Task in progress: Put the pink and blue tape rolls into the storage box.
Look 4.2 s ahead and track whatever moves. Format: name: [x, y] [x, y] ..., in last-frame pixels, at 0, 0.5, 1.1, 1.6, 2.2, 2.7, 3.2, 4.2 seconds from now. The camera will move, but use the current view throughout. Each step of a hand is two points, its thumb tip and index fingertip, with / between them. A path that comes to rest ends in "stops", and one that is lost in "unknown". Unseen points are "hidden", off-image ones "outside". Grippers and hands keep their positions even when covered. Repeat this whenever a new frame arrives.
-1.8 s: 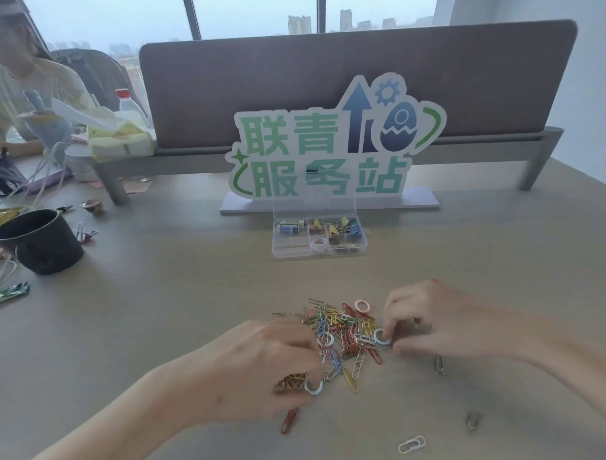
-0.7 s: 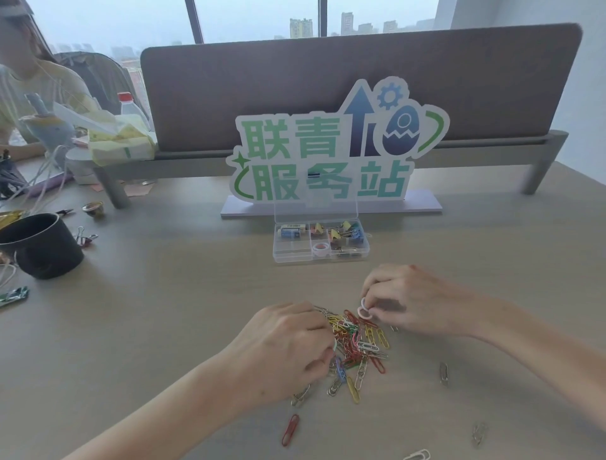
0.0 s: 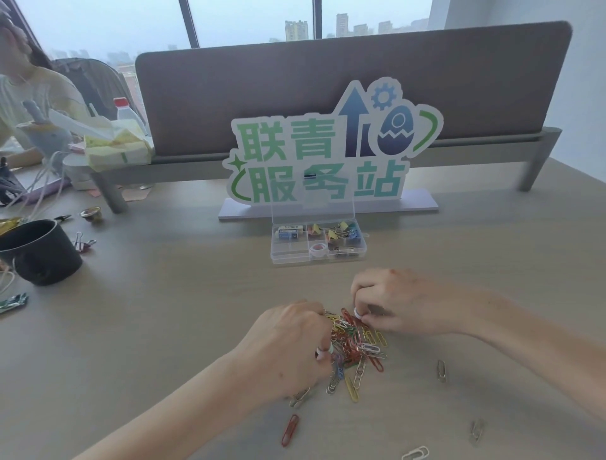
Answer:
pink tape roll: [358, 312] [362, 303] [361, 295] [337, 264] [315, 237] [318, 246] stops
blue tape roll: [358, 315] [362, 304] [361, 296] hidden hidden hidden hidden hidden
light blue tape roll: [322, 354] [323, 311] [317, 304] hidden hidden hidden hidden [315, 241]
left hand: [332, 349]/[327, 342] [321, 320]/[317, 320] [317, 310]/[313, 313] [302, 258]/[300, 262] [290, 254]/[287, 256] [312, 231]/[311, 230] [315, 235]/[313, 235] [299, 345]/[312, 297]
right hand: [362, 318]/[366, 319] [366, 309]/[370, 310] [366, 299]/[370, 304] [331, 238]/[334, 240] [318, 235]/[311, 229] [342, 200]/[337, 199] [362, 205]/[358, 205] [429, 380]/[375, 318]

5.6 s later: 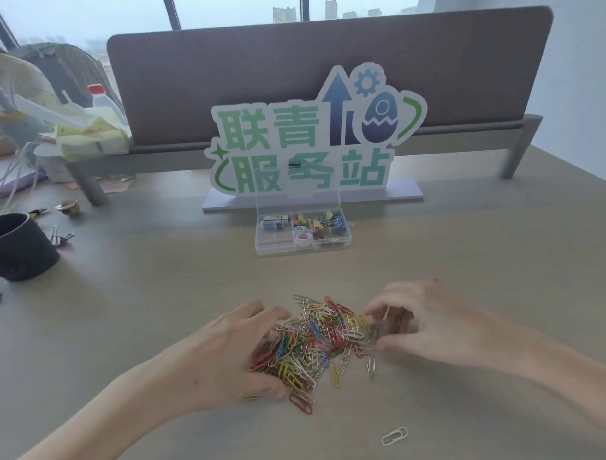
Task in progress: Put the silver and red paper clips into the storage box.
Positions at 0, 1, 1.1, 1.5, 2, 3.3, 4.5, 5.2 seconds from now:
bunch of silver and red paper clips: hidden hidden hidden [289, 337] [275, 326] [259, 301] [266, 234] [271, 241]
left hand: [292, 394]/[300, 315] [309, 361]/[313, 322] [306, 354]/[313, 328] [301, 343]/[304, 333] [293, 336]/[295, 325] [273, 307]/[272, 299] [271, 236]/[273, 232] [275, 227]/[276, 229]
right hand: [374, 347]/[361, 323] [323, 376]/[313, 321] [321, 368]/[313, 325] [328, 337]/[315, 326] [328, 323]/[319, 309] [266, 240]/[264, 236] [314, 196]/[309, 198] [310, 205]/[306, 205]

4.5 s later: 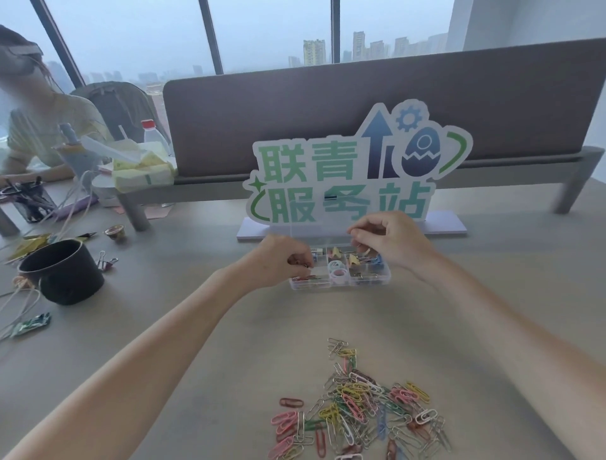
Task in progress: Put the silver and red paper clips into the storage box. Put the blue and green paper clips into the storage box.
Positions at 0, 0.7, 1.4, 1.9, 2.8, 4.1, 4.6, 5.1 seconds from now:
pile of colorful paper clips: [358, 406] [358, 406] [358, 406] [358, 411] [371, 419] [363, 415] stops
bunch of silver and red paper clips: [301, 268] [306, 276] [313, 277] [308, 278] stops
bunch of blue and silver paper clips: hidden hidden hidden hidden [400, 421] [368, 320] [305, 255] [303, 257]
bunch of green and yellow paper clips: hidden hidden hidden hidden [339, 414] [323, 382] stops
left hand: [307, 272]/[309, 267] [311, 263]/[312, 265] [295, 273]/[314, 272] outside/[308, 382] [362, 439]/[373, 395] [339, 400]/[342, 381] [336, 395]/[339, 374] [336, 395]/[339, 377]
right hand: [354, 232]/[348, 234] [349, 242]/[344, 242] [341, 258]/[337, 263] [352, 352]/[327, 357] outside/[360, 397] [367, 334]/[359, 322] [307, 261]/[305, 257] [307, 261]/[309, 262]

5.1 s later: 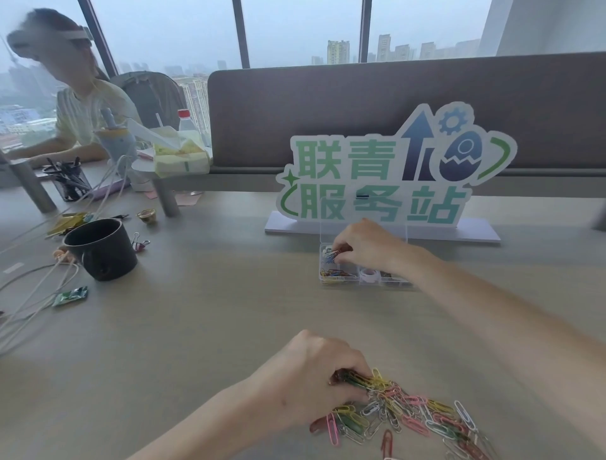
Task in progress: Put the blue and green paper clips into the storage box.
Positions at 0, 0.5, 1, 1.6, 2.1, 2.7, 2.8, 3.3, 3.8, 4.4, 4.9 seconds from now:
bunch of blue and silver paper clips: [333, 253] [332, 258] [340, 267] stops
bunch of green and yellow paper clips: [355, 378] [355, 380] [353, 355] [339, 253] [342, 265] [342, 269] [342, 270] [345, 272] [344, 273] [347, 273] [341, 272]
left hand: [371, 390]/[374, 373] [373, 391]/[376, 376] [367, 368]/[369, 352] [348, 265]/[346, 254] [340, 272]/[343, 264] [335, 267]/[343, 265] [334, 269]/[343, 266] [332, 269]/[356, 268] [327, 267]/[350, 264] [325, 272]/[346, 264] [333, 444]/[356, 375]
right hand: [337, 258]/[339, 259] [337, 255]/[335, 255] [344, 243]/[340, 243] [396, 232]/[391, 232] [392, 240]/[386, 242] [375, 254]/[370, 255] [375, 256]/[370, 256] [373, 258]/[365, 245] [375, 257]/[368, 254] [378, 266]/[372, 263] outside/[427, 389]

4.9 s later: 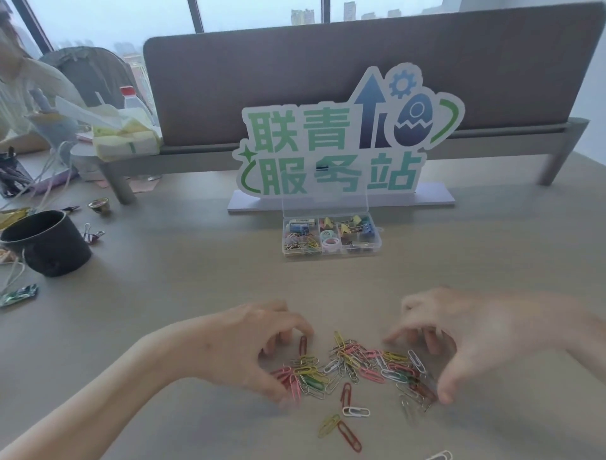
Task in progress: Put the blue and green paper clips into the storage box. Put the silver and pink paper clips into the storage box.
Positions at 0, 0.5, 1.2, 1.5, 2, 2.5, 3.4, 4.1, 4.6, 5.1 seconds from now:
pile of colorful paper clips: [352, 372] [355, 371] [347, 352] [346, 355] [359, 369] [349, 367] stops
bunch of mostly silver paper clips: hidden hidden hidden [373, 353] [375, 344] [332, 236] [296, 227] hidden hidden hidden
bunch of pink and silver paper clips: hidden hidden hidden [326, 356] [326, 348] [314, 330] [299, 316] [301, 217] [303, 222] [297, 229]
white paper clip: [439, 456] outside [364, 382] hidden hidden hidden hidden hidden hidden hidden
left hand: [294, 402]/[316, 338] [347, 441]/[344, 332] [353, 382]/[347, 319] [348, 371]/[348, 352] [340, 357]/[345, 347] [335, 342]/[331, 333] [316, 324]/[318, 317] [305, 223]/[306, 221] [311, 227]/[309, 228] [301, 228]/[299, 229]
right hand: [436, 405]/[382, 342] outside/[369, 358] [370, 417]/[372, 354] [346, 371]/[347, 343] [360, 344]/[354, 340] [325, 247]/[324, 245] [297, 229]/[295, 226] [352, 194]/[346, 196] [348, 202]/[341, 202] [330, 226]/[326, 229]

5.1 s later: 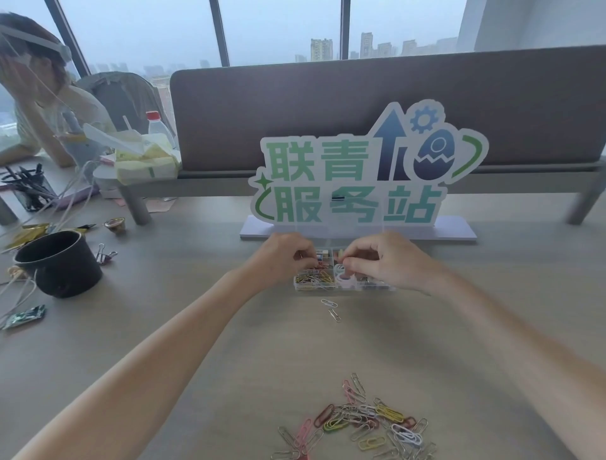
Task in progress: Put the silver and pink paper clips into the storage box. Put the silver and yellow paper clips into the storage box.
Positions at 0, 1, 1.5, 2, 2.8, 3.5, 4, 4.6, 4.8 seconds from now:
bunch of silver and yellow paper clips: hidden hidden hidden [391, 413] [387, 382] [309, 258] [312, 259] [316, 270] [316, 270]
bunch of silver paper clips: hidden hidden hidden [339, 424] [325, 390] [315, 371] [311, 358] [312, 252] [313, 256]
left hand: [314, 260]/[312, 262] outside/[309, 417] [349, 443]/[348, 377] [346, 429]/[350, 421] [327, 398]/[327, 397] [318, 378]/[316, 375] [314, 366]/[312, 363] [314, 255]/[309, 252] [312, 259]/[309, 256]
right hand: [345, 263]/[341, 265] [388, 395]/[364, 386] outside/[373, 392] [372, 432]/[367, 413] [373, 397]/[384, 402] [307, 260]/[313, 260] [309, 261]/[309, 260] [356, 236]/[349, 236] [363, 230]/[357, 231]

